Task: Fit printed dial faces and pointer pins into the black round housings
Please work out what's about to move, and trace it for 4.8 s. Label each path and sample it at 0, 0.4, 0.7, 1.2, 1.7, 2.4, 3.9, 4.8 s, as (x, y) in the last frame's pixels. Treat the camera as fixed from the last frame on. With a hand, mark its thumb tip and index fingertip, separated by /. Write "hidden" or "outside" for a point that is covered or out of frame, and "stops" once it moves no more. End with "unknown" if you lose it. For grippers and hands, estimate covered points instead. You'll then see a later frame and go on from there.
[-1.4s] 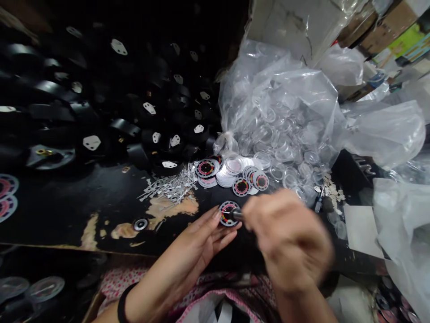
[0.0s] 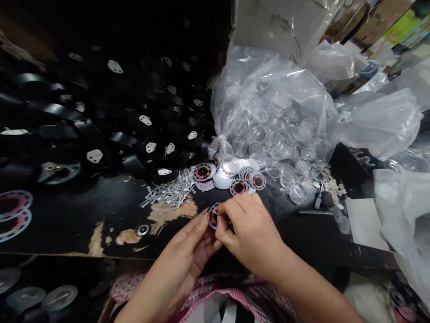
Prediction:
black round housing with dial: (216, 216) (212, 211) (214, 212) (200, 196) (213, 213) (203, 235) hidden hidden
black round housing: (134, 166) (134, 166) (134, 166) (134, 166) (134, 166) (134, 166) (140, 210) (201, 214)
printed dial face: (238, 188) (238, 188) (238, 188) (238, 188) (238, 188) (238, 188) (237, 189) (204, 217)
silver pointer pin: (217, 212) (212, 211) (214, 212) (200, 197) hidden hidden hidden hidden
clear round plastic cover: hidden hidden (237, 168) (223, 196) (213, 216) (203, 238) hidden hidden
left hand: (215, 213)/(219, 210) (205, 207)/(209, 200) (206, 209)/(213, 203) (186, 197)/(201, 189) (216, 212)/(218, 194) (210, 237)/(214, 214) (132, 205)/(138, 194) (197, 215)/(203, 199)
right hand: (223, 214)/(222, 220) (226, 172)/(230, 164) (232, 170)/(232, 163) (224, 203)/(222, 196) (219, 200)/(211, 199) (202, 205)/(213, 229) (233, 178)/(235, 171) (210, 206)/(212, 206)

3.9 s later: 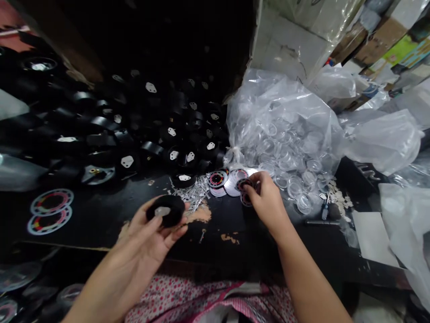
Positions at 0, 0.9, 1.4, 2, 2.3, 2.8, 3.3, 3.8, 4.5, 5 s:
black round housing: (166, 212) (218, 218) (216, 233) (169, 225) (187, 214) (202, 213) (212, 218) (209, 228) (241, 223) (239, 222)
printed dial face: (248, 196) (221, 220) (216, 235) (169, 226) (184, 214) (202, 213) (213, 221) (226, 222) (241, 223) (239, 221)
silver pointer pin: hidden hidden hidden hidden (206, 217) (210, 222) (215, 224) (212, 236) (240, 222) hidden
left hand: (160, 206)/(165, 198) (215, 219)/(218, 204) (218, 234)/(220, 221) (172, 223)/(177, 216) (188, 215)/(194, 211) (201, 213)/(198, 197) (216, 221)/(215, 208) (217, 236)/(212, 221) (230, 217)/(243, 222) (238, 218)/(244, 217)
right hand: (244, 186)/(245, 180) (226, 211)/(228, 211) (224, 228)/(223, 221) (203, 207)/(205, 207) (210, 216)/(209, 218) (218, 221)/(218, 229) (223, 221)/(222, 230) (222, 231)/(224, 246) (330, 214)/(324, 211) (252, 223)/(245, 242)

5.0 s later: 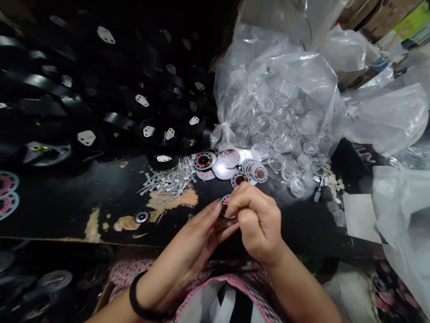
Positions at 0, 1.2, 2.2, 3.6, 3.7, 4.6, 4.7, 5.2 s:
black round housing: (163, 161) (163, 161) (163, 161) (163, 161) (163, 161) (190, 210) (197, 210) (189, 212)
printed dial face: (239, 180) (239, 180) (239, 180) (239, 180) (239, 180) (240, 183) (239, 182) (217, 203)
left hand: (226, 203)/(233, 202) (224, 206)/(227, 195) (217, 201)/(222, 194) unknown
right hand: (240, 210)/(231, 231) (258, 214)/(252, 210) (263, 157)/(262, 154) (210, 195)/(203, 205) (189, 211)/(190, 223) (227, 195)/(229, 181) (240, 189)/(242, 171) (210, 215)/(216, 202)

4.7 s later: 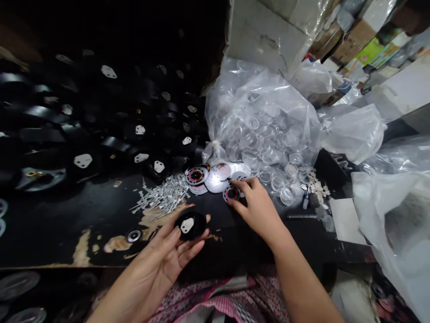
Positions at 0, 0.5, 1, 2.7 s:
black round housing: (190, 224) (183, 226) (193, 224) (155, 211)
printed dial face: (231, 194) (209, 216) (196, 226) (157, 211)
left hand: (178, 223)/(186, 206) (166, 219)/(184, 206) (187, 226)/(191, 207) (159, 211)/(163, 197)
right hand: (232, 201)/(233, 183) (203, 228)/(209, 215) (203, 218)/(201, 216) (182, 217)/(183, 223)

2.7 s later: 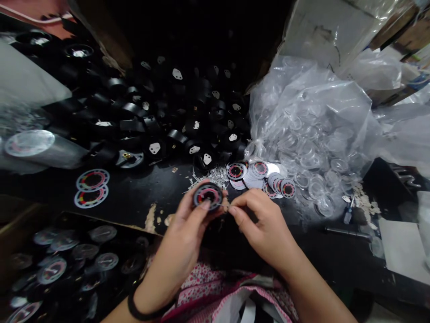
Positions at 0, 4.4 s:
black round housing: (208, 197) (289, 210)
printed dial face: (208, 197) (292, 210)
slim dark metal tool: (347, 232) (309, 215)
silver pointer pin: (224, 206) (281, 209)
left hand: (212, 198)/(212, 186) (274, 205)/(278, 207)
right hand: (229, 206)/(229, 212) (342, 209)/(333, 207)

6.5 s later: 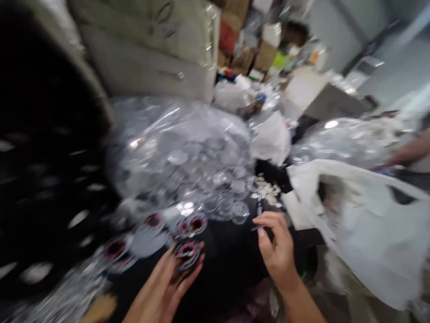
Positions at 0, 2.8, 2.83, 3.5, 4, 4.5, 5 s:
black round housing: (187, 255) (47, 296) (34, 306) hidden hidden hidden hidden
clear round plastic cover: hidden (54, 290) (42, 301) hidden hidden hidden hidden
left hand: (168, 251)/(184, 243) (27, 304)/(84, 264) (4, 320)/(70, 270) unknown
right hand: (252, 229)/(245, 224) (35, 304)/(14, 277) (14, 316)/outside outside outside/(46, 288) (187, 238)/(182, 227) (191, 235)/(187, 215)

